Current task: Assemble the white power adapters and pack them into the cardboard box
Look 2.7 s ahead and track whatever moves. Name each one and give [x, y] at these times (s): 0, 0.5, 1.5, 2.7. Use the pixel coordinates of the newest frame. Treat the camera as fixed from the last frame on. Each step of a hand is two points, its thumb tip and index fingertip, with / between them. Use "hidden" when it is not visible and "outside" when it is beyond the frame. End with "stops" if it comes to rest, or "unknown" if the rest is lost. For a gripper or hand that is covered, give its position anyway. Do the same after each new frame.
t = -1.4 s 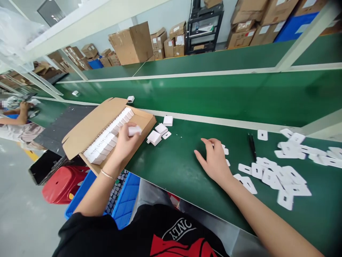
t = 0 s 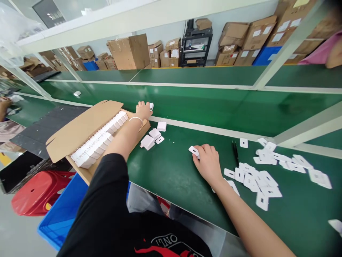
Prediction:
open-ended white power adapter: [151, 106] [159, 108] [191, 140] [193, 141]
white slotted cover plate: [194, 151] [198, 150] [203, 144] [210, 142]
left hand: [153, 112]/[149, 106] [169, 112]/[165, 108] [191, 153]/[190, 138] [194, 154]/[192, 143]
right hand: [196, 154]/[194, 149] [200, 152]/[199, 147] [205, 148]/[203, 142] [231, 147]/[240, 143]

